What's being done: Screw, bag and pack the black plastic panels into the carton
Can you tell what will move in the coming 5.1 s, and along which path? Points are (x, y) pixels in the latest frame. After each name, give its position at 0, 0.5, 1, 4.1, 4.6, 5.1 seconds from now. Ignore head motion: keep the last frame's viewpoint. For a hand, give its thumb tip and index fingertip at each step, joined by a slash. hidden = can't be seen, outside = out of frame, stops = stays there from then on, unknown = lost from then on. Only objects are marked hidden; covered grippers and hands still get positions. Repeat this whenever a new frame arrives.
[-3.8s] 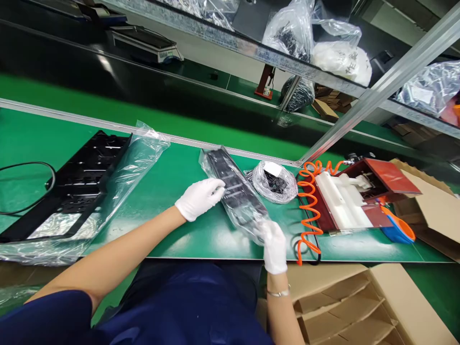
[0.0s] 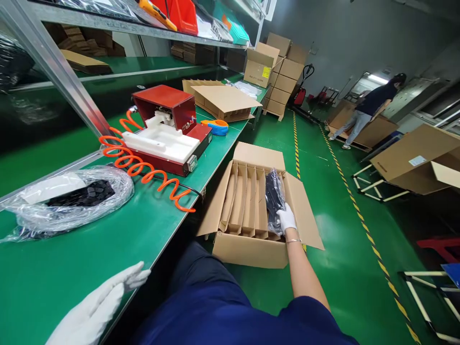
black plastic panel wrapped in clear bag: (275, 199) (261, 197) stops
empty clear plastic bag: hidden hidden hidden (26, 311) (0, 339) outside

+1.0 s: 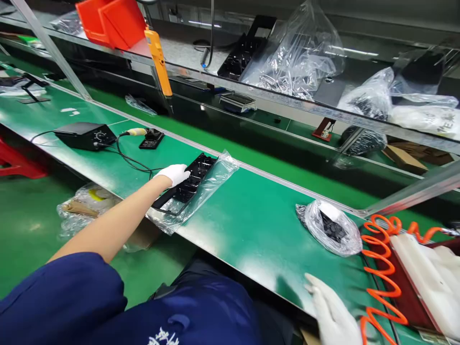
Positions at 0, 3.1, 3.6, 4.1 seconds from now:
black plastic panel with window opening: (187, 184) hidden hidden (397, 306)
empty clear plastic bag: (203, 192) (263, 226) (254, 222) (240, 234)
left hand: (189, 172)/(185, 171) (283, 262)/(293, 270) (273, 248)/(271, 254) (260, 206)/(262, 200)

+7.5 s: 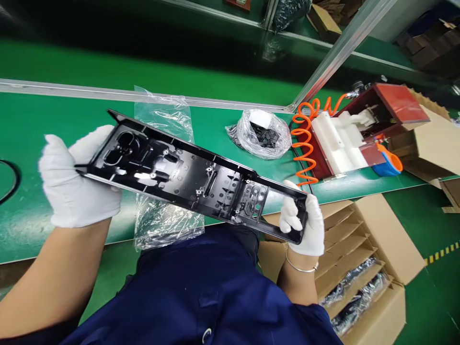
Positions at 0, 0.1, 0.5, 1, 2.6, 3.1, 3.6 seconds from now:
black plastic panel with window opening: (201, 182) (204, 179) (159, 158) (121, 170) (153, 179) (192, 199) (196, 200)
small black plastic insert: hidden hidden hidden hidden (250, 138) (154, 123) (156, 127)
right hand: (309, 193)/(289, 183) (302, 200)/(288, 184) (216, 237)/(203, 229) (264, 130)/(259, 126) (253, 135)/(253, 141) (150, 109)/(170, 120) (141, 112)/(146, 105)

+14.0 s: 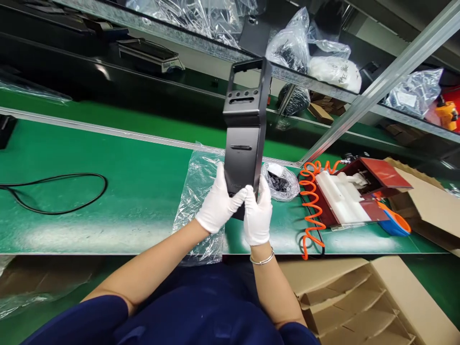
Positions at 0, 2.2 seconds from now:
black plastic panel with window opening: (244, 139) (235, 159)
left hand: (247, 187)/(224, 158) (211, 163)/(198, 167)
right hand: (249, 186)/(259, 174) (292, 195)/(294, 180)

